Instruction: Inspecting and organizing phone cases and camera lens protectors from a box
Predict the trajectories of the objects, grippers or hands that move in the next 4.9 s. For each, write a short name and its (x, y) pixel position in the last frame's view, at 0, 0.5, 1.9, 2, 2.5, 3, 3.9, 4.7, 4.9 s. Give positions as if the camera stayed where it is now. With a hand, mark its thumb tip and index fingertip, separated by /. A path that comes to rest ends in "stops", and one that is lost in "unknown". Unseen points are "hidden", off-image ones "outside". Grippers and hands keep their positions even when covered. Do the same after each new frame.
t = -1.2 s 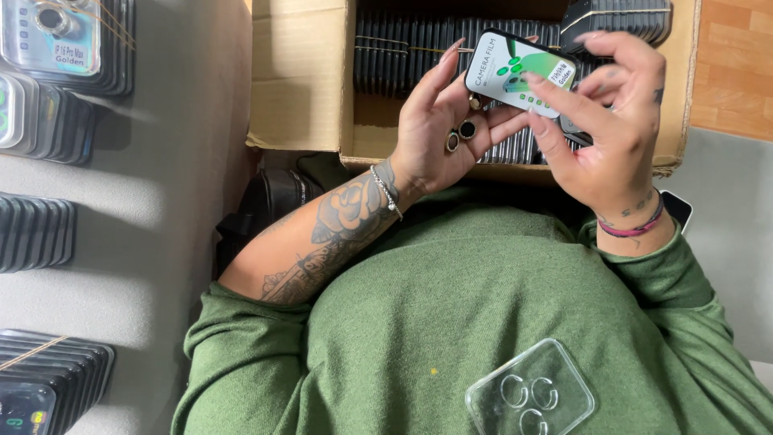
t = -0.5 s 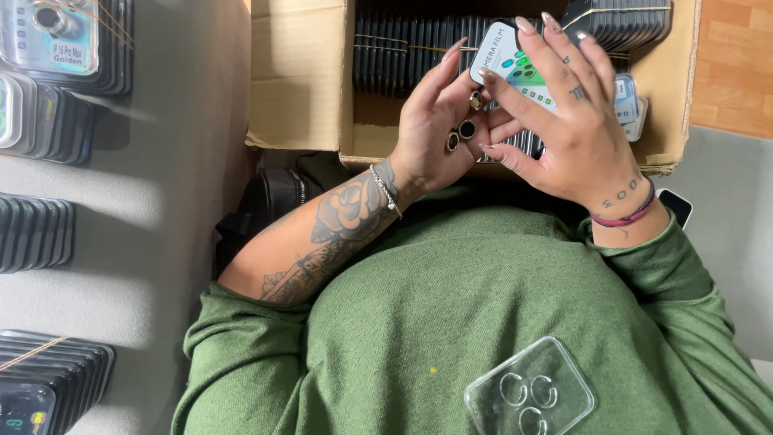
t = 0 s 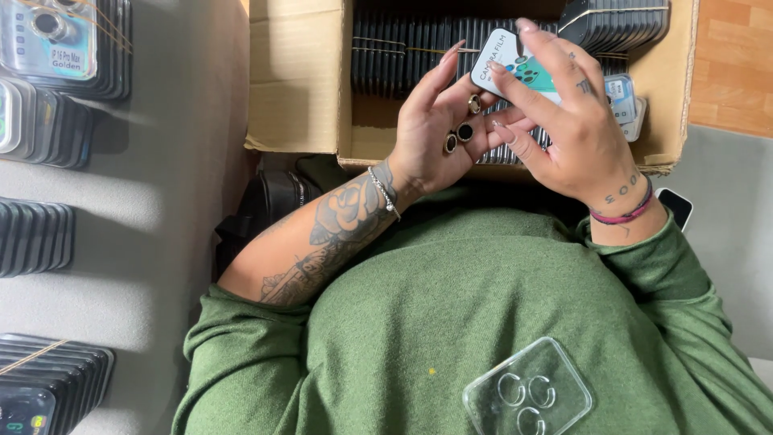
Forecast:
camera film card package: (517, 73) (511, 72) (478, 36) (482, 44) (489, 31) (498, 41) (492, 47) (486, 43) (488, 39)
clear plastic lens tray: (528, 391) (528, 391) (528, 391) (528, 391) (488, 313) (518, 47) (576, 31) (495, 46) (484, 41)
pair of gold-rimmed lens protectors: (458, 138) (457, 139) (432, 98) (435, 103) (431, 103) (432, 112) stops
gold-rimmed lens protector: (475, 104) (474, 105) (436, 60) (440, 67) (440, 64) (443, 76) stops
left hand: (452, 56)/(514, 57) (451, 56)/(510, 55) (400, 20)/(466, 20) (404, 20)/(469, 23) (396, 15)/(467, 25) (417, 24)/(483, 24) (420, 26)/(483, 28) (409, 25)/(481, 27) (414, 25)/(487, 30)
right hand: (504, 120)/(493, 71) (514, 102)/(501, 67) (699, 215)/(702, 148) (677, 299)/(648, 234) (562, 327)/(532, 280) (523, 96)/(560, 10) (640, 5)/(590, 38) (499, 56)/(503, 39) (464, 74)/(449, 54)

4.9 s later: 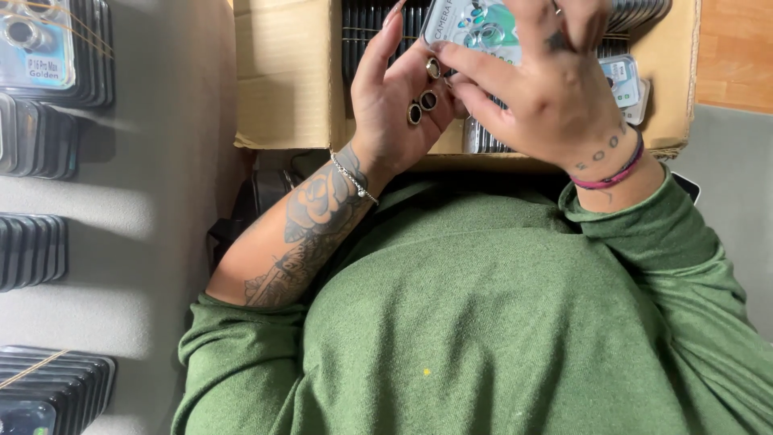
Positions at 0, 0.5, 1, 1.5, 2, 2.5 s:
camera film card package: (476, 28) (463, 29) (459, 33) (463, 35) (478, 31) (473, 19)
clear plastic lens tray: (473, 30) (454, 30) (452, 36) (460, 38) (470, 42) (472, 26)
gold-rimmed lens protector: (434, 68) hidden hidden hidden hidden (440, 135)
left hand: (398, 17)/(475, 18) (398, 16)/(462, 18) (398, 17)/(465, 24) (393, 12)/(477, 17) (391, 15)/(474, 16) (380, 12)/(467, 5)
right hand: (453, 66)/(436, 46) (428, 67)/(420, 59) (425, 58)/(435, 68) (429, 61)/(439, 65) (513, 40)/(511, 34) (549, 47)/(531, 15)

